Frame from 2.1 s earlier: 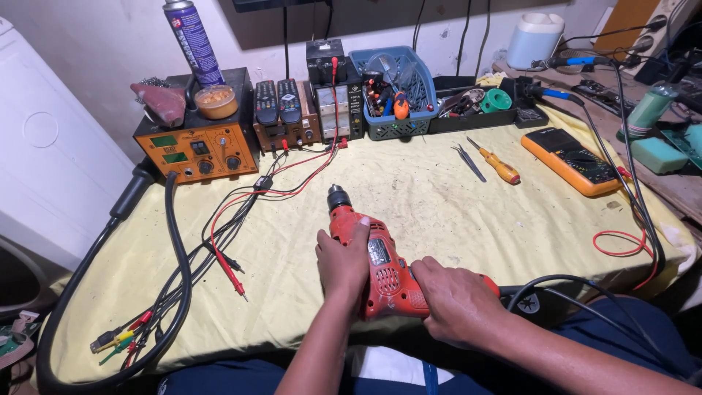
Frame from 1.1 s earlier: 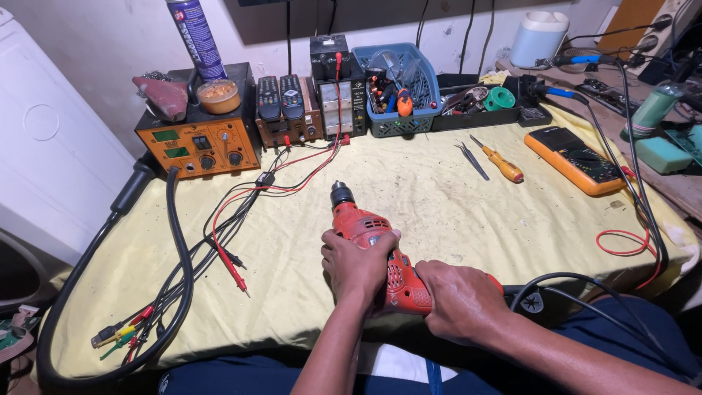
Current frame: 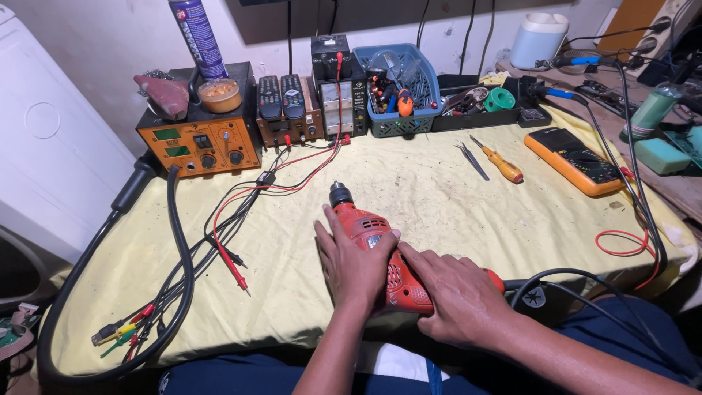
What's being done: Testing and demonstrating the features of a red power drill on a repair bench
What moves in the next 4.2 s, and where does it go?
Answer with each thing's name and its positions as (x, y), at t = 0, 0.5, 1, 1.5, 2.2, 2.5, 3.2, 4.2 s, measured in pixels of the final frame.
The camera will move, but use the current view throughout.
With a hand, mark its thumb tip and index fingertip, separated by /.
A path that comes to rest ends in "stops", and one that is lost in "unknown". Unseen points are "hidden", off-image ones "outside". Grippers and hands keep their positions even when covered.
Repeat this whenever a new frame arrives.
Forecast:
left hand: (395, 232)/(322, 207) (395, 216)/(346, 187) (387, 214)/(353, 191) (388, 215)/(349, 184) (390, 210)/(325, 196) (376, 225)/(333, 215) (375, 243)/(364, 223) (343, 190)/(391, 257)
right hand: (424, 319)/(402, 243) (426, 317)/(399, 239) (429, 313)/(398, 239) (426, 314)/(398, 239) (425, 316)/(400, 241) (396, 267)/(392, 245) (384, 253)/(374, 237) (417, 194)/(420, 264)

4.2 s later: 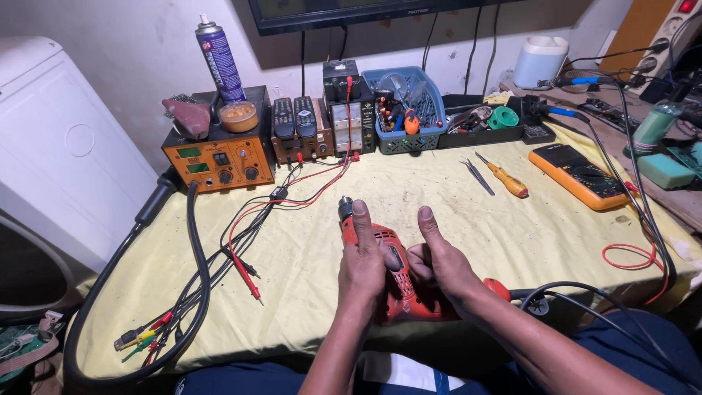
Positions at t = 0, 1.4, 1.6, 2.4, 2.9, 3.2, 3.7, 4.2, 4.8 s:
left hand: (353, 201)/(399, 266) (373, 226)/(315, 208) (372, 203)/(309, 184) (360, 198)/(299, 186) (348, 193)/(289, 179) (334, 203)/(281, 194) (347, 205)/(294, 197) (366, 212)/(314, 202) (346, 209)/(296, 200)
right hand: (423, 206)/(427, 274) (380, 216)/(405, 167) (381, 228)/(407, 186) (402, 202)/(435, 156) (381, 198)/(413, 155) (365, 206)/(396, 160) (373, 200)/(404, 151) (383, 208)/(415, 162) (376, 211)/(403, 162)

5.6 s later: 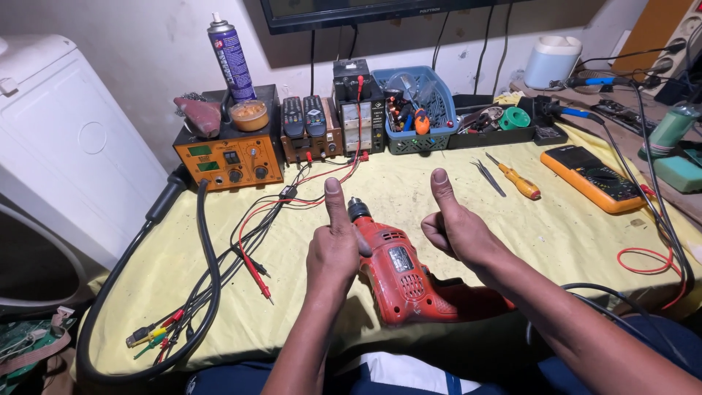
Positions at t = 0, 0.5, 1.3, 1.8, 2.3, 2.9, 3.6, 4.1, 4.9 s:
red power drill: (408, 278) (405, 274) (396, 241) (396, 251) (395, 251) (393, 251) stops
black drill power cord with plug: (609, 292) (609, 292) (609, 292) (609, 292) (546, 324) (602, 319) (542, 265) (508, 282) (555, 284)
left hand: (329, 180)/(376, 254) (400, 250)/(373, 272) (403, 228)/(353, 230) (401, 237)/(346, 216) (434, 292)/(407, 243) (431, 290)/(402, 241) (428, 277)/(412, 243) (447, 289)/(452, 290) (506, 340)/(479, 255)
right hand: (435, 170)/(447, 247) (437, 344)/(428, 256) (413, 311)/(422, 269) (413, 310)/(418, 259) (520, 311)/(519, 273) (620, 361)/(623, 339) (538, 234)/(521, 232) (530, 320)/(527, 220) (556, 315)/(607, 333)

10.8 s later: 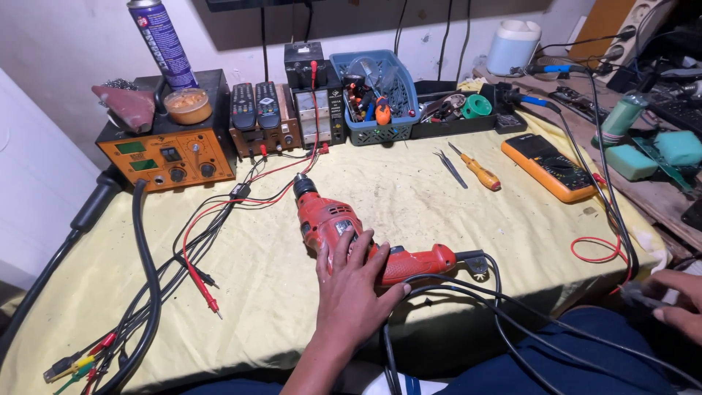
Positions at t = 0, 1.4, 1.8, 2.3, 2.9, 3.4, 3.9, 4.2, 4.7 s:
black drill power cord with plug: (494, 302) (478, 299) (471, 291) (440, 176) (414, 186) (395, 178) (393, 262) (379, 264) (386, 266)
left hand: (407, 284)/(387, 246) (443, 292)/(409, 252) (425, 308)/(419, 291) (354, 183)/(361, 172) (284, 171)/(265, 148) (265, 204)/(251, 203) (325, 200)/(259, 211) (334, 200)/(283, 209) (347, 208)/(323, 204)
right hand: (657, 317)/(648, 302) (410, 216)/(405, 216) (429, 196)/(412, 202) (474, 260)/(465, 211) (463, 216)/(454, 204) (393, 169)/(370, 151) (368, 220)/(359, 203) (376, 216)/(376, 199) (399, 300)/(398, 253)

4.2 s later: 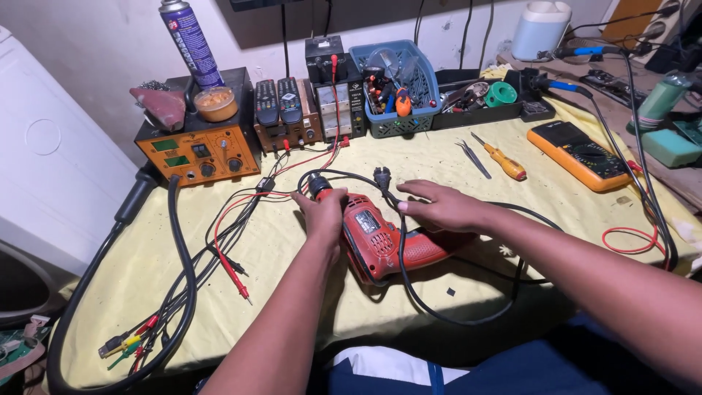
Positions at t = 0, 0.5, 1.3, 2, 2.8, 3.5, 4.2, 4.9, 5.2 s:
left hand: (357, 188)/(308, 199) (370, 196)/(346, 193) (389, 208)/(347, 190) (340, 159)/(388, 183) (348, 160)/(390, 190) (347, 164)/(377, 211) (331, 163)/(369, 225) (335, 167)/(373, 227) (380, 186)/(319, 180)
right hand: (399, 203)/(398, 188) (422, 286)/(421, 241) (408, 237)/(410, 217) (423, 168)/(419, 233) (419, 172)/(417, 235) (436, 146)/(423, 221) (439, 146)/(430, 224) (438, 148)/(429, 225) (392, 198)/(392, 173)

